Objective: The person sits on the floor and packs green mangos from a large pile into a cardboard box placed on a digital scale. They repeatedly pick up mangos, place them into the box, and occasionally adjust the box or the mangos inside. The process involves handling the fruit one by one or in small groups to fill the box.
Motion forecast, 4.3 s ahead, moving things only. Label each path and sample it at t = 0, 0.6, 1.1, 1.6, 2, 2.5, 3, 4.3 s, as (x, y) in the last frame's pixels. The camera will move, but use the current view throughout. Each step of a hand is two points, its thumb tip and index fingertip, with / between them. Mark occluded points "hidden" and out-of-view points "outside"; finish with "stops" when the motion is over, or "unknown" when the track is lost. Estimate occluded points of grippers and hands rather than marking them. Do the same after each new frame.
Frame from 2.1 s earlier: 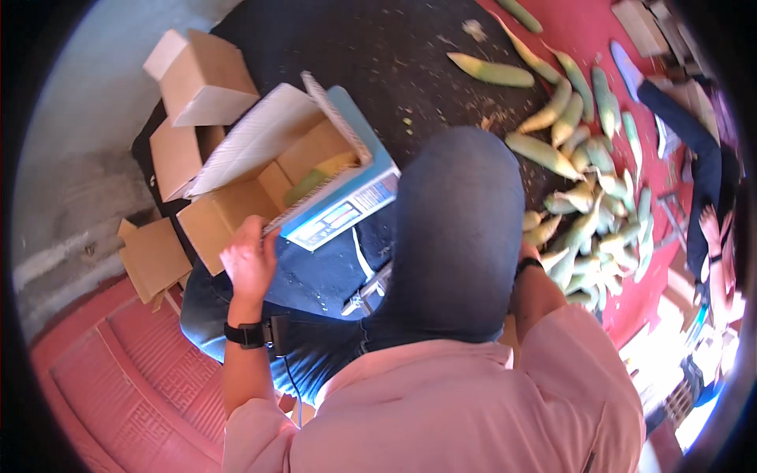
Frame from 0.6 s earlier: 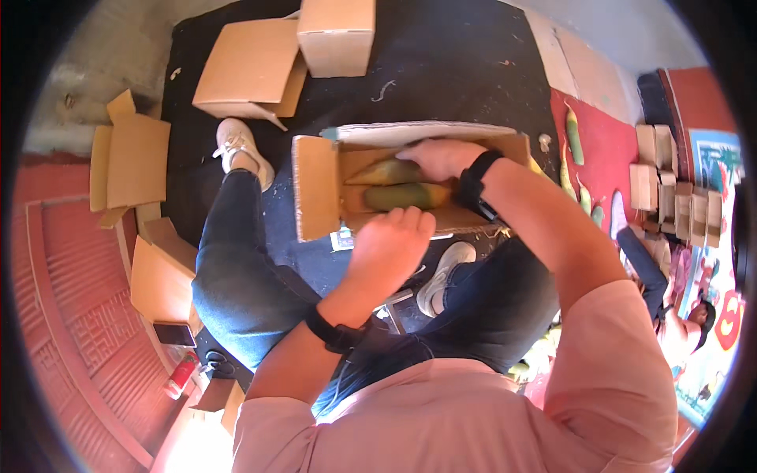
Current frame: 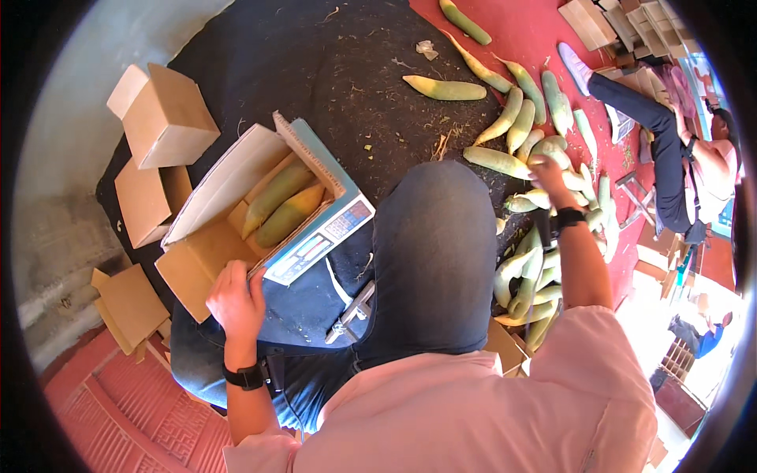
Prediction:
pale green mango with yellow tip: (498, 162) (495, 170) (479, 147) (228, 206) (254, 196) (259, 194) (260, 187) (260, 187)
left hand: (267, 262)/(251, 269) (258, 277)/(250, 276) (270, 270)/(253, 273) (279, 262)/(264, 266) (276, 261)/(271, 262) (273, 258)/(259, 263) (259, 264)/(245, 268) (256, 259)/(242, 267)
right hand: (539, 167)/(539, 157) (515, 179)/(513, 162) (504, 171)/(506, 144) (270, 202)/(233, 160) (282, 186)/(254, 179) (276, 172)/(249, 178) (556, 146)/(562, 139) (542, 200)/(530, 193)

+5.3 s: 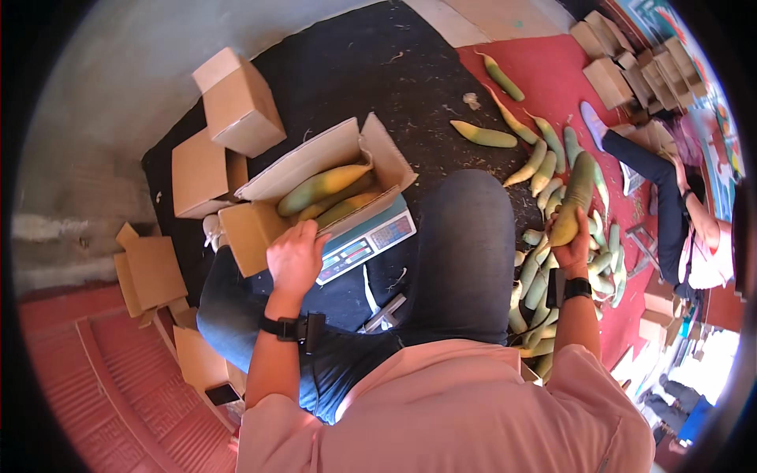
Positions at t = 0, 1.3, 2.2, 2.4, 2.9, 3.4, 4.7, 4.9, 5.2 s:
thick green-yellow mango: (575, 197) (451, 78) (315, 218) (327, 208) stops
long large green mango: hidden hidden hidden hidden hidden hidden (566, 218) (553, 222) (597, 176)
left hand: (327, 235)/(313, 236) (319, 242)/(316, 232) (317, 245)/(320, 226) (313, 238)/(313, 222) (316, 226)/(304, 207) (292, 241)/(277, 219) (307, 249)/(293, 230) stops
right hand: (581, 210)/(564, 204) (466, 92)/(434, 46) (347, 207)/(333, 197) (331, 195)/(327, 185) (553, 153)/(556, 140) (537, 291)/(539, 283) (572, 227)/(559, 226) (559, 240)/(548, 235) (604, 232)/(591, 201)

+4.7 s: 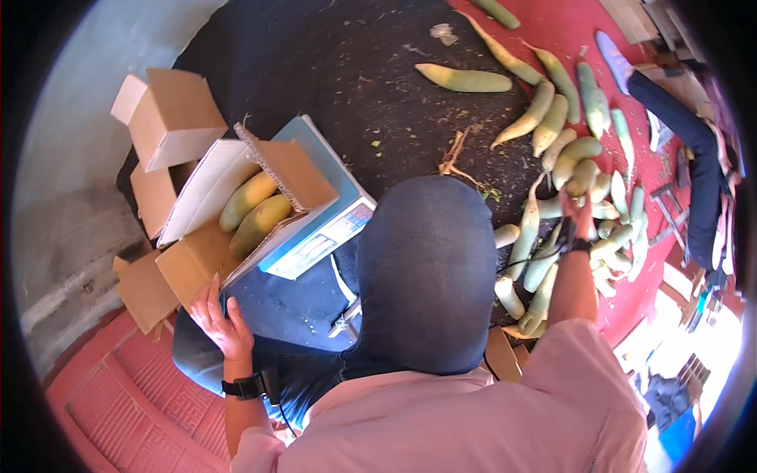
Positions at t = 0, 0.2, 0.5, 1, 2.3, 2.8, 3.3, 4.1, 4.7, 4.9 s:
long large green mango: (582, 177) (563, 192) (629, 177) (101, 226) (235, 210) (239, 204) stops
left hand: (233, 293)/(217, 274) (230, 295)/(217, 276) (228, 293)/(216, 277) (237, 299)/(231, 291) (230, 288)/(223, 280) (220, 276)/(214, 271) (209, 286)/(195, 279) (215, 280)/(204, 270) (217, 285)/(184, 283) (212, 289)/(180, 288)
right hand: (589, 189)/(573, 185) (569, 216)/(557, 206) (623, 262)/(614, 209) (250, 313)/(206, 151) (274, 201)/(254, 166) (232, 180)/(223, 159) (585, 182)/(582, 167) (516, 292)/(516, 288) (507, 260)/(504, 251) (509, 268)/(505, 259)

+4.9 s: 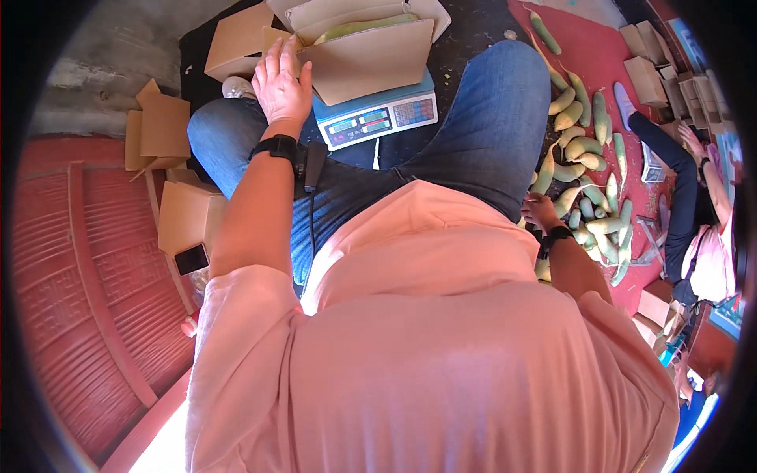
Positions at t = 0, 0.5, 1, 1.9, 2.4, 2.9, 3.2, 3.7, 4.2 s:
small yellowish green mango: (557, 238) (557, 238) (556, 236) (548, 168) outside (338, 63) (333, 42) hidden hidden
left hand: (309, 63)/(292, 38) (313, 56)/(299, 29) (310, 57)/(302, 35) (323, 73)/(321, 51) (342, 83)/(339, 68) (306, 73)/(291, 54) (291, 68)/(271, 56) (281, 76)/(262, 67) (281, 81)/(262, 69)
right hand: (526, 202)/(522, 197) (516, 229)/(515, 224) (539, 247)/(543, 242) (523, 172)/(530, 173) (487, 4)/outside (353, 60)/(354, 59) outside (550, 19)/(540, 12) (553, 21)/(541, 12)

